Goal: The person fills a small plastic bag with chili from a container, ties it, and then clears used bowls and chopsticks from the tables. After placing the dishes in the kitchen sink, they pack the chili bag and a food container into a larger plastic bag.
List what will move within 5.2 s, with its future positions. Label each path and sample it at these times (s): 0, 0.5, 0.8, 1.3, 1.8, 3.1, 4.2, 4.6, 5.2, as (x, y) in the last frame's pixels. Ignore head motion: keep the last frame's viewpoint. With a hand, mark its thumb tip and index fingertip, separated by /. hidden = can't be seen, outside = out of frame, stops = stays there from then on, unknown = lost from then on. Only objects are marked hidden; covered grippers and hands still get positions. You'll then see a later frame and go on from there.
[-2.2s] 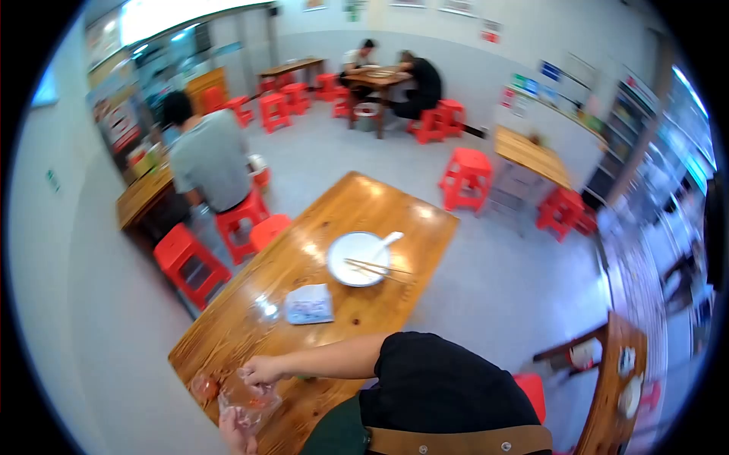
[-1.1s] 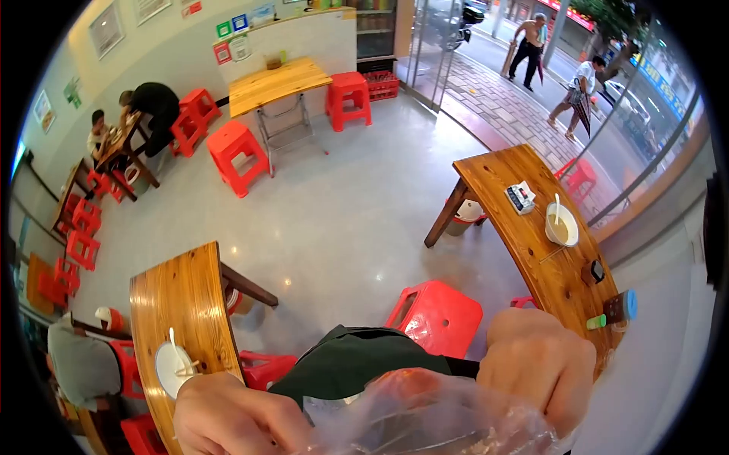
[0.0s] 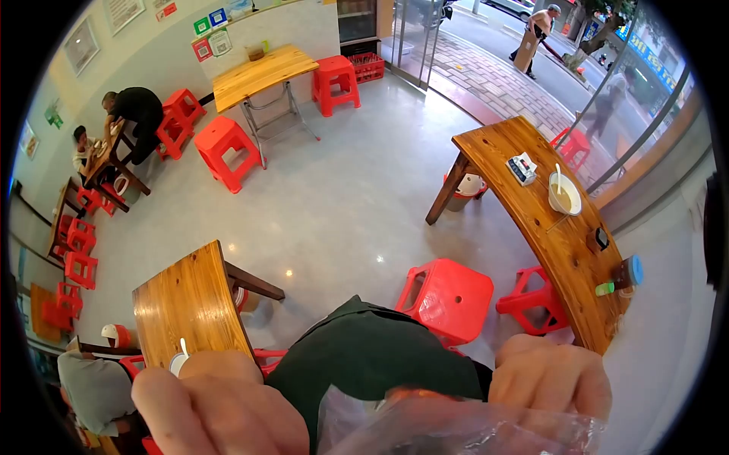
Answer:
small clear plastic bag of chili: (444, 425) (455, 424) (457, 395) (409, 312) (418, 246) (368, 292) (365, 303) (376, 285) (353, 307)
left hand: outside outside outside/(265, 379) (415, 333)/(399, 245) (408, 290)/(405, 297) (351, 294)/(350, 294) (365, 308)/(360, 308) (353, 297)/(349, 301) (355, 295)/(353, 302)
right hand: outside outside (510, 414)/(498, 399) (415, 310)/(405, 290) (438, 230)/(440, 220) (378, 305)/(384, 296) (367, 300)/(365, 302) (419, 253)/(392, 251) (385, 290)/(371, 278)

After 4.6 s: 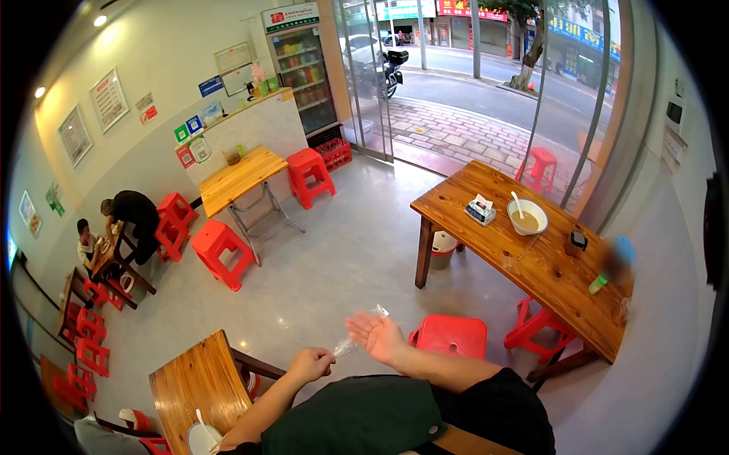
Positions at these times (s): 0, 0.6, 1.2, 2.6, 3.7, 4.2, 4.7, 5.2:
small clear plastic bag of chili: (347, 345) (327, 363) (334, 327) (330, 337) (314, 317) (309, 314) (307, 320) (311, 327)
left hand: (330, 357)/(330, 361) (330, 354)/(331, 361) (320, 325)/(323, 323) (320, 333)/(321, 333) (318, 324)/(318, 322) (316, 324)/(317, 323) (315, 325)/(318, 325) (319, 329)/(313, 318)
right hand: (379, 311)/(355, 315) (346, 344)/(335, 337) (340, 336)/(332, 344) (333, 328)/(331, 326) (327, 319)/(329, 318) (327, 321)/(326, 322) (327, 325)/(327, 322) (327, 333)/(329, 332)

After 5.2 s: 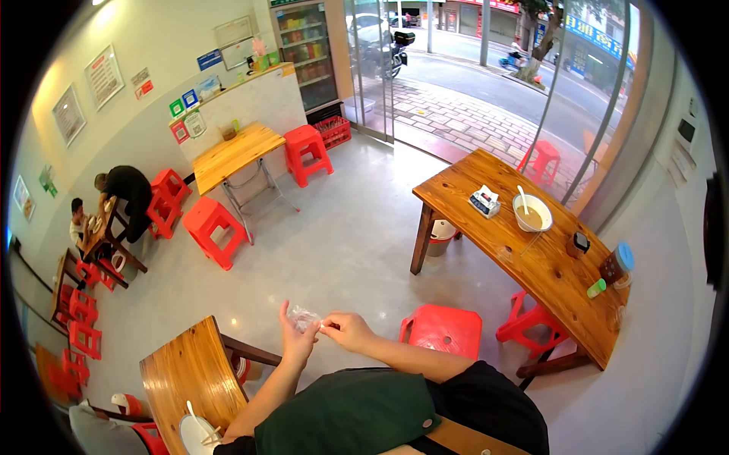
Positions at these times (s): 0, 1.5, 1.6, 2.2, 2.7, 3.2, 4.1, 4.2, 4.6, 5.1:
small clear plastic bag of chili: (306, 322) (294, 346) (307, 342) hidden hidden hidden hidden hidden hidden (543, 226)
large white bowl with blue rim: (199, 436) (201, 439) (200, 434) (203, 294) (315, 174) (417, 157) (451, 163) (451, 164) (450, 164) (471, 153)
pair of wooden chopsticks: (212, 437) (214, 438) (213, 436) (260, 306) (324, 182) (413, 167) (446, 172) (445, 173) (445, 173) (464, 162)
pair of wooden chopsticks: (531, 242) (531, 242) (531, 242) (531, 242) (531, 245) (484, 171) (452, 178) (451, 179) (451, 178) (470, 169)
white soup spoon: (193, 413) (192, 412) (193, 409) (218, 279) (337, 166) (433, 162) (465, 170) (464, 172) (462, 171) (484, 162)
white soup spoon: (523, 199) (523, 199) (523, 199) (523, 199) (523, 199) (523, 199) (523, 199) (524, 193) (528, 203) (545, 223)
left hand: (315, 323)/(309, 311) (202, 445)/(214, 440) (198, 437)/(211, 432) (206, 304)/(226, 304) (297, 192)/(307, 197) (399, 174)/(403, 185) (433, 176)/(435, 186) (433, 176)/(435, 186) (432, 177)/(432, 186) (454, 167)/(455, 176)
right hand: (323, 329)/(326, 328) (277, 337)/(282, 337) (290, 333)/(294, 333) (509, 262)/(510, 259) (529, 258)/(529, 261) (482, 200)/(484, 200) (490, 174)/(497, 176) (508, 177)/(515, 178) (524, 191)/(530, 191) (558, 211)/(556, 217)

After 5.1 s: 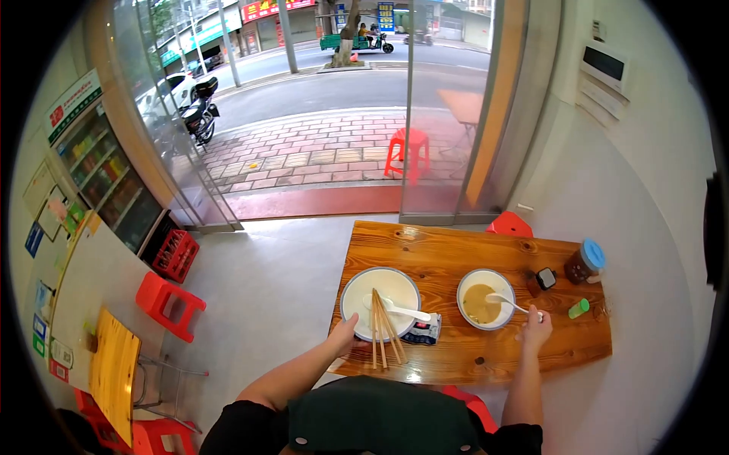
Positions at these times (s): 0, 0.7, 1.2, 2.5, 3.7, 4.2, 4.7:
small clear plastic bag of chili: (523, 337) (494, 348) (476, 354) (203, 425) hidden hidden hidden
large white bowl with blue rim: (379, 304) (402, 301) (343, 298) outside hidden hidden hidden
smaller white soup bowl: (486, 299) (486, 299) (485, 299) (170, 410) hidden hidden hidden
pair of wooden chopsticks: (378, 329) (399, 324) (342, 326) outside hidden hidden hidden
pair of wooden chopsticks: (390, 326) (410, 325) (346, 325) outside hidden hidden hidden
white soup spoon: (410, 313) (420, 331) (360, 332) outside hidden hidden hidden
white soup spoon: (508, 303) (443, 323) (383, 318) outside hidden hidden hidden
left hand: (357, 314)/(362, 317) (377, 313)/(383, 314) (324, 319)/(335, 319) outside unknown
right hand: (533, 306)/(533, 312) (470, 325)/(465, 329) (482, 322)/(469, 328) (189, 419)/(194, 422) unknown

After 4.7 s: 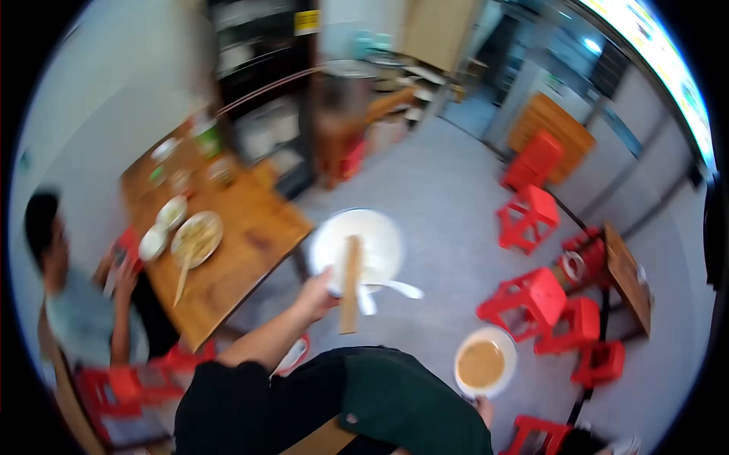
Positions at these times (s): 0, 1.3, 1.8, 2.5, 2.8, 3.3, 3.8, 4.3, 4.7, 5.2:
small clear plastic bag of chili: hidden (498, 124) (494, 97) (498, 83) (506, 81) (513, 79) hidden hidden hidden hidden
large white bowl with blue rim: (357, 253) (448, 78) (474, 66) (489, 62) (494, 59) (491, 56) (483, 48) (475, 44) (470, 44) (468, 46)
smaller white soup bowl: (485, 362) (496, 109) (492, 87) (499, 75) (507, 76) (510, 74) (501, 62) (485, 58) (470, 63) (465, 55)
pair of wooden chopsticks: (349, 284) (446, 83) (471, 68) (487, 64) (492, 61) (490, 58) (483, 50) (477, 46) stops
pair of wooden chopsticks: (355, 284) (448, 84) (472, 69) (488, 65) (493, 62) (491, 58) (484, 51) (477, 46) stops
white soup spoon: (364, 298) (451, 87) (474, 71) (490, 67) (495, 63) (492, 60) (486, 52) (480, 48) stops
white soup spoon: (399, 288) (459, 88) (482, 74) (496, 68) (500, 65) (495, 61) (488, 53) (481, 50) stops
left hand: (330, 267)/(345, 273) (442, 75)/(443, 81) (468, 62)/(469, 67) (484, 60)/(486, 64) (490, 57)/(491, 60) (488, 55)/(489, 57) (481, 47)/(482, 50) (475, 43)/(475, 45) (471, 42)/(470, 44) (470, 43)/(469, 45)
right hand: (475, 398)/(474, 400) (499, 121)/(498, 122) (495, 95)/(493, 95) (499, 82)/(498, 82) (507, 81)/(506, 81) (513, 78)/(512, 78) (504, 67)/(504, 67) (487, 62)/(487, 63) (472, 66)/(472, 67) (466, 57)/(465, 56)

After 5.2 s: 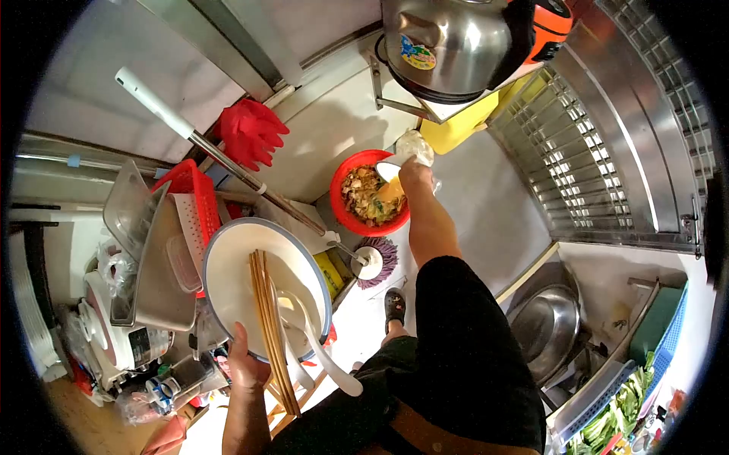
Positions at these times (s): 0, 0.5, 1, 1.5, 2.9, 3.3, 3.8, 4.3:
small clear plastic bag of chili: hidden (443, 291) outside hidden outside outside (596, 440) hidden
large white bowl with blue rim: (267, 290) (285, 346) outside outside outside outside (614, 426) (612, 406)
smaller white soup bowl: (394, 175) (456, 246) outside outside outside outside (611, 428) (609, 408)
pair of wooden chopsticks: (270, 332) (280, 382) outside outside outside outside (621, 446) hidden
pair of wooden chopsticks: (278, 331) (288, 382) outside outside outside outside (623, 445) hidden
white soup spoon: (297, 367) (301, 402) outside outside outside hidden hidden hidden
white soup spoon: (330, 365) (337, 398) outside outside outside hidden hidden hidden
left hand: (235, 324)/(251, 310) (247, 371)/(264, 359) outside outside outside outside (621, 446)/(625, 445) (594, 436)/(597, 437)
right hand: (410, 175)/(418, 159) (455, 277)/(448, 281) outside outside outside outside (605, 434)/(602, 435) (601, 416)/(600, 416)

